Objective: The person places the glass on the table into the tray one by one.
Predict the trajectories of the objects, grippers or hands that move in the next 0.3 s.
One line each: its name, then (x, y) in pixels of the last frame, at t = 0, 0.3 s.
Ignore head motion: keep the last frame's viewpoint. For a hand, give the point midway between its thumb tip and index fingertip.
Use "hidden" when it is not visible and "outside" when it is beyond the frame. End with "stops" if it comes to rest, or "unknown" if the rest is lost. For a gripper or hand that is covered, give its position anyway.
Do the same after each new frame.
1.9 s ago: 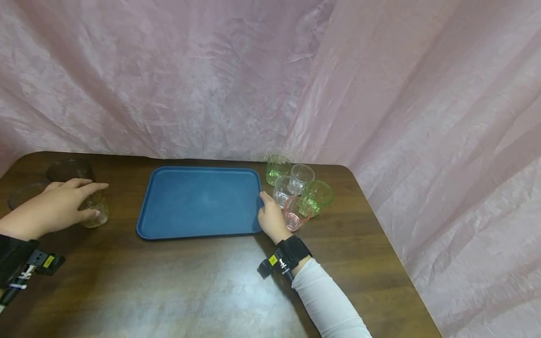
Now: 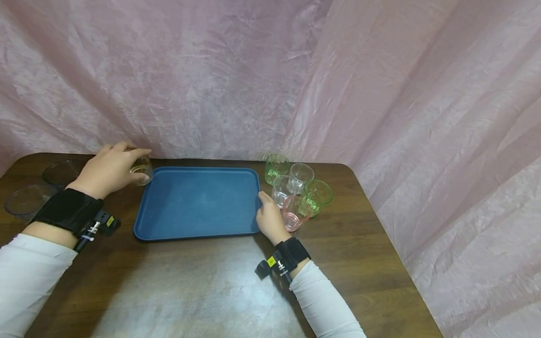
yellow glass: (138, 169) (148, 165)

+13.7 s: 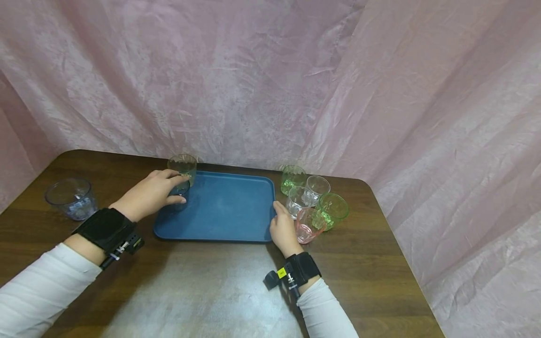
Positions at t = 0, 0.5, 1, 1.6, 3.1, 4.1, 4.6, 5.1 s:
blue glass: (72, 199) (72, 199) (72, 199) (72, 199) (73, 200) (77, 199) (85, 197) (97, 194)
left hand: (186, 190) (183, 190) (176, 189) (137, 182) (92, 186) (96, 189) (104, 187) (116, 185)

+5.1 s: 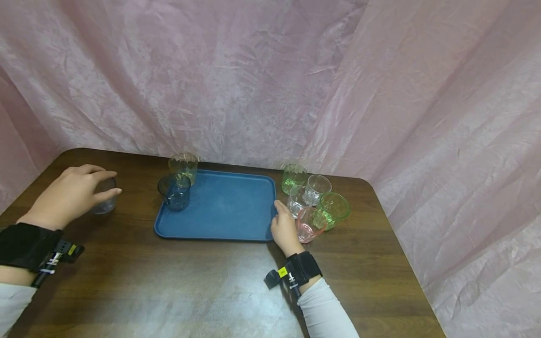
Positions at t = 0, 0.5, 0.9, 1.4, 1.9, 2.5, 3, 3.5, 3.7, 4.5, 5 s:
blue glass: (98, 193) (116, 194) (128, 198) (143, 201) (159, 205) (166, 212) stops
left hand: (117, 183) (133, 183) (145, 185) (158, 188) (174, 196) (182, 204) (186, 209) stops

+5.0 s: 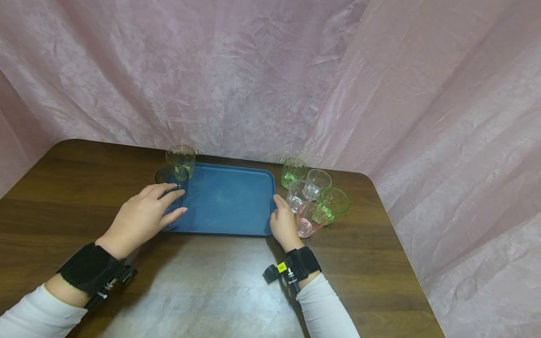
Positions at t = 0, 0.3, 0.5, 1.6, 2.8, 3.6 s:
left hand: (183, 202) (183, 199) (175, 185) (137, 164) (166, 182) (164, 182)

